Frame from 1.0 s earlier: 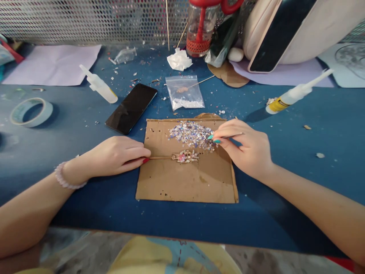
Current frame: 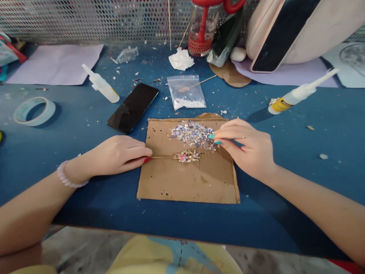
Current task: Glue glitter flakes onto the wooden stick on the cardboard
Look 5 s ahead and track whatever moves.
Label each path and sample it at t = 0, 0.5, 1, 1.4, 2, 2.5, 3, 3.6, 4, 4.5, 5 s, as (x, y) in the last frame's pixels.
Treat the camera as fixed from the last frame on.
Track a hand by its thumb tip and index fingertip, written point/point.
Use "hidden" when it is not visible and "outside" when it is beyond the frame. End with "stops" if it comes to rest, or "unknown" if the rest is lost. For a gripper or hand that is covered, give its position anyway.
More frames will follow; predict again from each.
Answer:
thin wooden picking stick: (228, 139) (229, 135) (229, 136) (225, 138) (226, 141) (228, 137) (228, 139) (222, 147) (223, 146) (228, 147) (231, 145)
left hand: (146, 158)/(148, 157) (146, 159)/(148, 157) (146, 158)/(148, 156) (147, 158)/(149, 157) (147, 158)/(148, 157) (146, 158)/(148, 157) (146, 158)/(148, 157) (145, 158)/(147, 157) (141, 149)/(147, 149) (149, 108)/(145, 84) (152, 104)/(147, 73)
right hand: (217, 136)/(212, 143) (218, 134)/(213, 141) (217, 136)/(213, 142) (214, 136)/(209, 140) (214, 138)/(210, 143) (216, 136)/(212, 142) (214, 139)/(210, 142) (209, 147)/(206, 149) (211, 146)/(207, 149) (215, 149)/(213, 150) (218, 147)/(216, 146)

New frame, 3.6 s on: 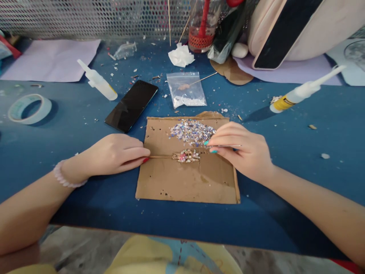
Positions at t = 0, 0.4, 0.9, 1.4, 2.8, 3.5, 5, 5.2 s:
wooden stick with glitter-covered tip: (177, 157) (177, 157) (176, 152) (176, 152) (178, 153) (177, 151) (184, 149) (184, 149)
thin wooden picking stick: (222, 146) (224, 145) (229, 147) (232, 145) (232, 142) (230, 140) (229, 136) (229, 134)
left hand: (144, 158)/(146, 156) (140, 148)/(145, 149) (147, 106)/(143, 81) (151, 102)/(145, 69) (167, 149)/(157, 152) (160, 212)/(156, 182) (171, 148)/(177, 144) (171, 151)/(178, 147)
right hand: (210, 146)/(206, 148) (211, 146)/(208, 149) (216, 148)/(214, 150) (219, 146)/(216, 146) (219, 142)/(215, 143) (218, 142)/(213, 142) (219, 136)/(212, 140) (219, 134)/(213, 138)

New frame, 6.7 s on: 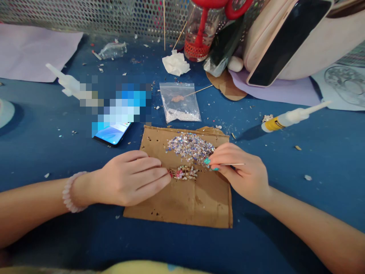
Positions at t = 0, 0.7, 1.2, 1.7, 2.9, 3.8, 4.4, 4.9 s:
left hand: (156, 180)/(167, 178) (156, 192)/(163, 181) stops

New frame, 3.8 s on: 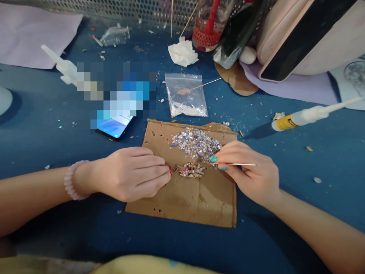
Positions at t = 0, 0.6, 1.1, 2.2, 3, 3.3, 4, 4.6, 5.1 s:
wooden stick with glitter-covered tip: (181, 170) (181, 170) (181, 171) (179, 179) (180, 179) (180, 179) stops
thin wooden picking stick: (233, 164) (233, 164) (233, 163) (235, 165) (234, 162) (233, 161) (223, 172) (228, 173) (236, 169)
left hand: (162, 187)/(169, 175) (160, 187)/(168, 176) (160, 186)/(169, 176) (159, 188)/(166, 186) (161, 186)/(166, 184) stops
right hand: (219, 161)/(215, 165) (217, 161)/(214, 165) (219, 160)/(214, 164) (219, 163)/(214, 167) (220, 159)/(214, 164) (220, 159)/(215, 164) (215, 174)/(210, 174) (216, 170)/(212, 172) (226, 166)/(221, 171)

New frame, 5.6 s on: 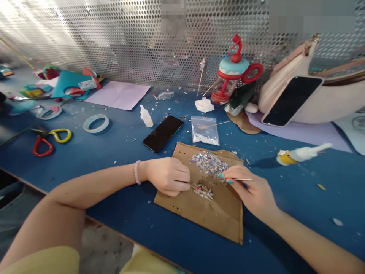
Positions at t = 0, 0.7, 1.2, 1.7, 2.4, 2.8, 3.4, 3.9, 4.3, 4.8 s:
thin wooden picking stick: (236, 180) (233, 179) (233, 172) (232, 168) stops
left hand: (182, 192)/(184, 190) (184, 191)/(188, 188) (183, 186)/(188, 184) (183, 188)/(189, 185) (183, 187)/(189, 185) (183, 187)/(189, 185) (183, 187)/(189, 184) (183, 185)/(189, 184) (183, 185)/(189, 183) (181, 191)/(187, 183)
right hand: (229, 177)/(224, 180) (227, 177)/(223, 179) (227, 169)/(222, 171) (225, 166)/(220, 167) (227, 162)/(223, 163) (226, 162)/(223, 163) (226, 162)/(221, 164) (225, 163)/(220, 165) stops

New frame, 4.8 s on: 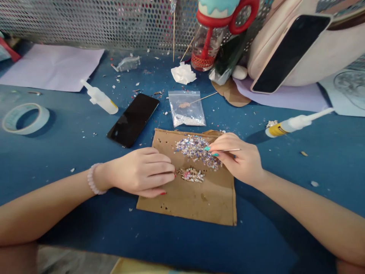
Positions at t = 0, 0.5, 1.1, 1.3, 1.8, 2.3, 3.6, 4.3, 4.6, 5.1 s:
thin wooden picking stick: (224, 150) (232, 147) (234, 151) (233, 154) (233, 157) (234, 155) (230, 154) (227, 147) stops
left hand: (166, 191)/(171, 178) (143, 223)/(172, 179) (146, 218)/(174, 178) (147, 216)/(174, 178) (148, 215)/(174, 178) (151, 211)/(173, 179) (155, 203)/(173, 177) (155, 202)/(174, 176) (156, 201)/(174, 176) (156, 199)/(175, 175)
right hand: (213, 149)/(208, 154) (220, 147)/(215, 153) (224, 153)/(220, 157) (223, 155)/(219, 158) (221, 156)/(218, 159) (221, 156)/(218, 158) (215, 154)/(214, 153) (216, 146)/(213, 149) stops

